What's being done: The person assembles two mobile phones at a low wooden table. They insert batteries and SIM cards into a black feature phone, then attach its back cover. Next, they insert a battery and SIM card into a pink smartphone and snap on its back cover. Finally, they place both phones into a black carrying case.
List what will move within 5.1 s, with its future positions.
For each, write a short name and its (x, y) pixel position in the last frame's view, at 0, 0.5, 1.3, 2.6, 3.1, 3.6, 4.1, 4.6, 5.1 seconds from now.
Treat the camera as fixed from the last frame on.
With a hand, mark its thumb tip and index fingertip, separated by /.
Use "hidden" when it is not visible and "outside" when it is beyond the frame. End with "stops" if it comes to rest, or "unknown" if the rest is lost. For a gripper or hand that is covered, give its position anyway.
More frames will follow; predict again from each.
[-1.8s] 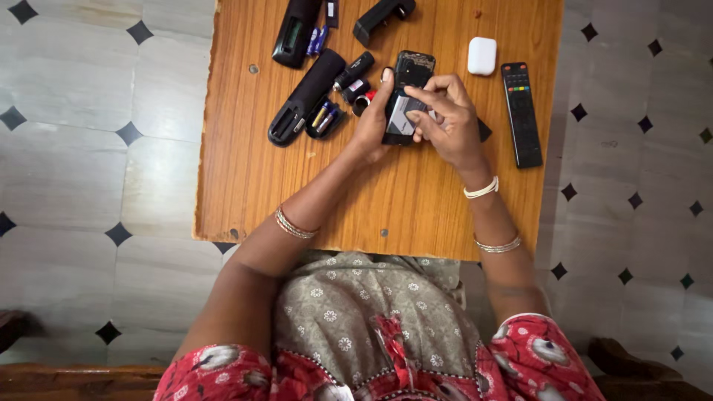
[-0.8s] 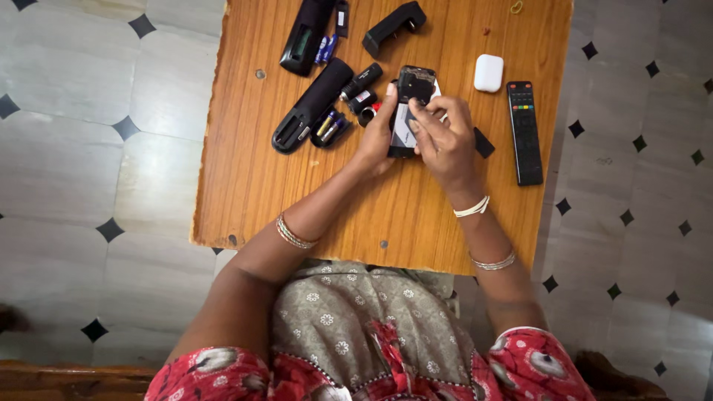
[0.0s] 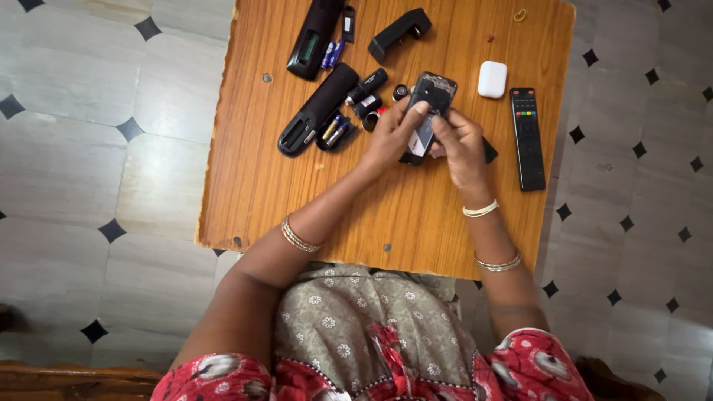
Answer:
black phone body with battery: (427, 117) (441, 113) (429, 100) (412, 108) (384, 93) (384, 98) (398, 105) stops
pink phone back cover with white inside: (438, 116) (438, 116) (438, 116) (438, 116) (435, 112) (458, 93) (424, 100) (395, 103) (401, 104)
left hand: (426, 100)/(436, 104) (433, 120)/(441, 104) (422, 110)/(429, 93) (429, 108)/(441, 89) (384, 73)/(410, 60) (349, 66)/(408, 74) (375, 81)/(421, 68) (379, 85)/(408, 65) (404, 97)/(417, 65)
right hand: (436, 115)/(425, 113) (449, 108)/(442, 109) (428, 129)/(436, 93) (418, 137)/(416, 109) (424, 139)/(440, 91) (458, 110)/(471, 91) (430, 121)/(435, 87) (400, 128)/(409, 95) (396, 137)/(409, 97)

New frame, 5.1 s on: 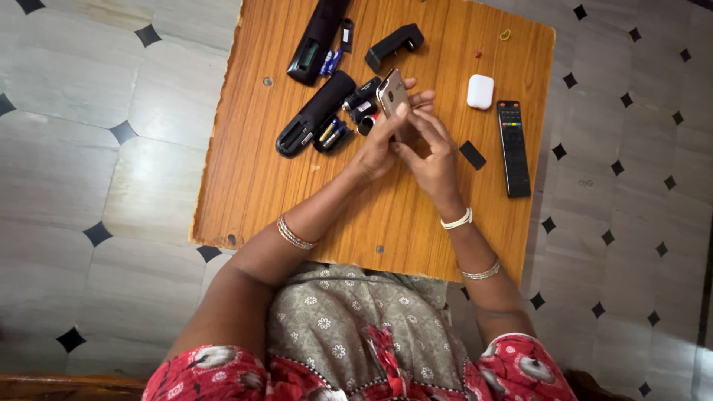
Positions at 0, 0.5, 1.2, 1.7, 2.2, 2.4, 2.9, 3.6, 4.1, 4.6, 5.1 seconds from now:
black phone body with battery: (396, 113) (405, 109) (416, 111) (404, 108) (409, 109) (410, 109) (430, 129) (431, 123) (432, 126) (443, 117) (452, 110)
pink phone back cover with white inside: (401, 111) (409, 113) (420, 113) (473, 91) (443, 105) (433, 119) (426, 109) stops
left hand: (402, 107)/(413, 81) (411, 109)/(418, 81) (423, 113)/(422, 88) (384, 85)/(423, 93) (417, 107)/(421, 92) (418, 107)/(422, 94) (428, 117)/(426, 121) (426, 120)/(426, 119) (428, 121)/(424, 125) (429, 120)/(428, 115) (425, 123)/(429, 113)
right hand: (393, 145)/(405, 108) (405, 139)/(415, 107) (421, 138)/(433, 104) (483, 115)/(473, 90) (437, 130)/(445, 104) (432, 134)/(435, 115) (437, 122)/(427, 119) (435, 124)/(431, 117) (437, 125)/(431, 118) (450, 116)/(444, 108) (450, 118)/(454, 100)

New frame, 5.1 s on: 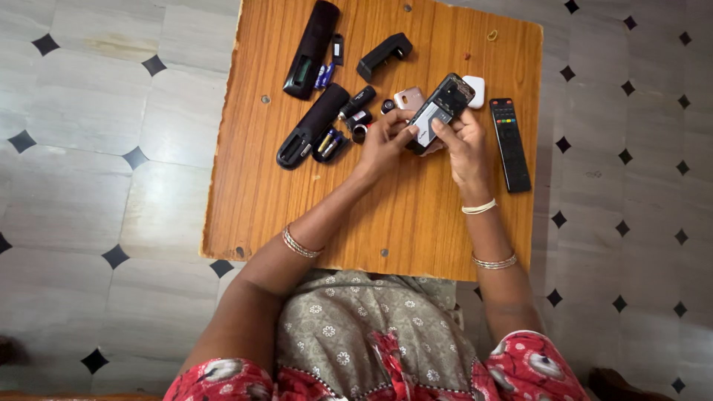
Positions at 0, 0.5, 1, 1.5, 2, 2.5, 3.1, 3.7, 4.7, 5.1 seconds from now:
black phone body with battery: (439, 114) (425, 100) (417, 106) (411, 114) (403, 118) (395, 120) (396, 119) (395, 117) (400, 116) (367, 98)
left hand: (415, 128)/(418, 119) (410, 128)/(408, 105) (410, 123)/(402, 117) (405, 115)/(400, 129) (406, 118)/(405, 119) (404, 115)/(402, 119) (409, 120)/(408, 117) (398, 109)/(404, 106) (407, 113)/(415, 115) (371, 94)/(383, 86)
right hand: (436, 121)/(439, 104) (411, 138)/(413, 115) (409, 141)/(408, 128) (411, 138)/(409, 124) (406, 144)/(405, 139) (400, 149)/(399, 143) (400, 144)/(396, 132) (400, 145)/(396, 133) (405, 144)/(397, 129) (420, 132)/(426, 115)

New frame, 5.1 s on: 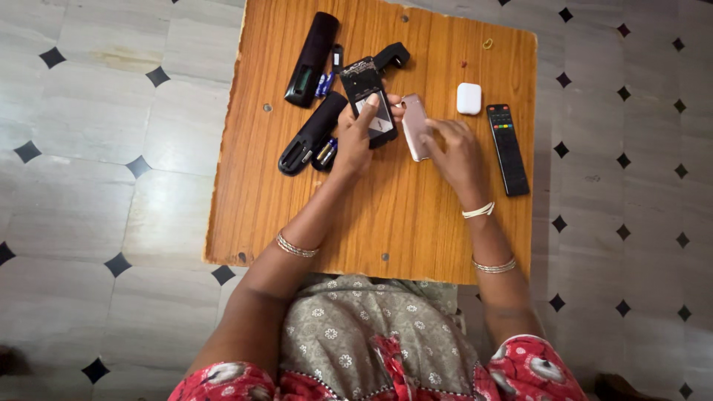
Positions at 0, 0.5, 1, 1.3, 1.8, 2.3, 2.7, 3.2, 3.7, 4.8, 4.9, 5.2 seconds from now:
black phone body with battery: (369, 102) (373, 110) (373, 111) (374, 112) (377, 115) (387, 123) (387, 126) (383, 125) (385, 123) (389, 129) stops
pink phone back cover with white inside: (418, 127) (416, 126) (412, 127) (414, 131) (413, 131) (415, 138) (417, 140) (429, 134) (409, 138) (394, 127) stops
left hand: (373, 98)/(384, 90) (352, 90)/(385, 77) (353, 92)/(385, 81) (356, 93)/(387, 85) (359, 94)/(389, 89) (374, 103)/(403, 101) (370, 104)/(402, 105) (364, 102)/(397, 102) (393, 111)/(402, 111) (375, 111)/(402, 105) (374, 112)/(404, 106) (378, 111)/(405, 110)
right hand: (421, 136)/(427, 119) (408, 147)/(433, 98) (406, 141)/(415, 113) (408, 141)/(421, 95) (405, 136)/(415, 111) (405, 134)/(429, 92) (419, 131)/(433, 99) (432, 122)/(436, 104) (409, 122)/(419, 101) (386, 136)/(403, 107) stops

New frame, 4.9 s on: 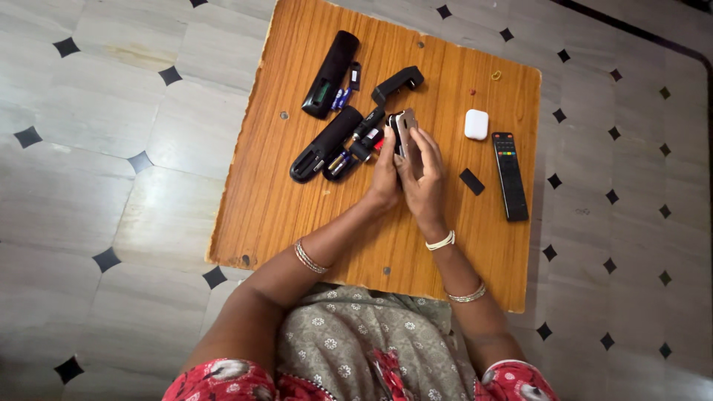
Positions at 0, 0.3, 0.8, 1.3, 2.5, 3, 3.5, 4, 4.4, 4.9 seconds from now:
black phone body with battery: (399, 149) (402, 149) (403, 145) (407, 144) (428, 176) (420, 167) (415, 156) (452, 169) (434, 153) (427, 151)
pink phone back cover with white inside: (410, 146) (409, 147) (409, 145) (410, 146) (426, 178) (420, 169) (416, 154) (452, 169) (434, 153) (427, 151)
left hand: (386, 132)/(414, 130) (390, 131)/(415, 133) (394, 127)/(416, 130) (401, 130)/(419, 126) (432, 156)/(428, 165) (411, 144)/(414, 142) (411, 140)/(398, 124) (434, 183)/(435, 165) (426, 162)/(424, 157) (416, 148)/(411, 135)
right hand: (398, 155)/(414, 129) (398, 157)/(413, 131) (398, 158)/(413, 129) (401, 157)/(417, 129) (449, 148)/(445, 142) (430, 152)/(439, 129) (416, 176)/(419, 157) (469, 154)/(471, 142) (444, 162)/(440, 150) (442, 171)/(441, 161)

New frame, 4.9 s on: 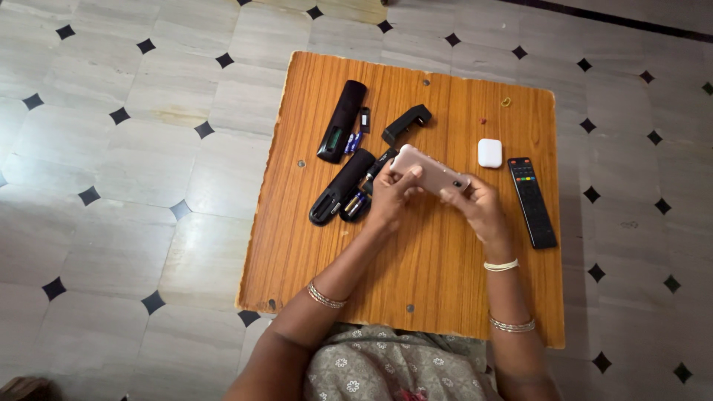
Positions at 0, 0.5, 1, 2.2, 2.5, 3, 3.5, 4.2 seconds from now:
black phone body with battery: (430, 174) (447, 204) (418, 180) (416, 185) (417, 186) (414, 185) (409, 185) (406, 183)
pink phone back cover with white inside: (430, 174) (447, 205) (419, 179) (418, 184) (419, 185) (418, 183) (443, 169) (413, 182)
left hand: (419, 172)/(413, 159) (450, 208)/(450, 193) (400, 172)/(407, 161) (389, 165)/(412, 153) (387, 166)/(415, 156) (385, 165)/(412, 156) (372, 162)/(401, 149) (378, 163)/(403, 150)
right hand: (446, 192)/(445, 181) (455, 183)/(456, 166) (436, 184)/(435, 171) (407, 202)/(430, 170) (409, 201)/(429, 172) (412, 198)/(428, 172) (436, 182)/(452, 164) (407, 199)/(421, 176)

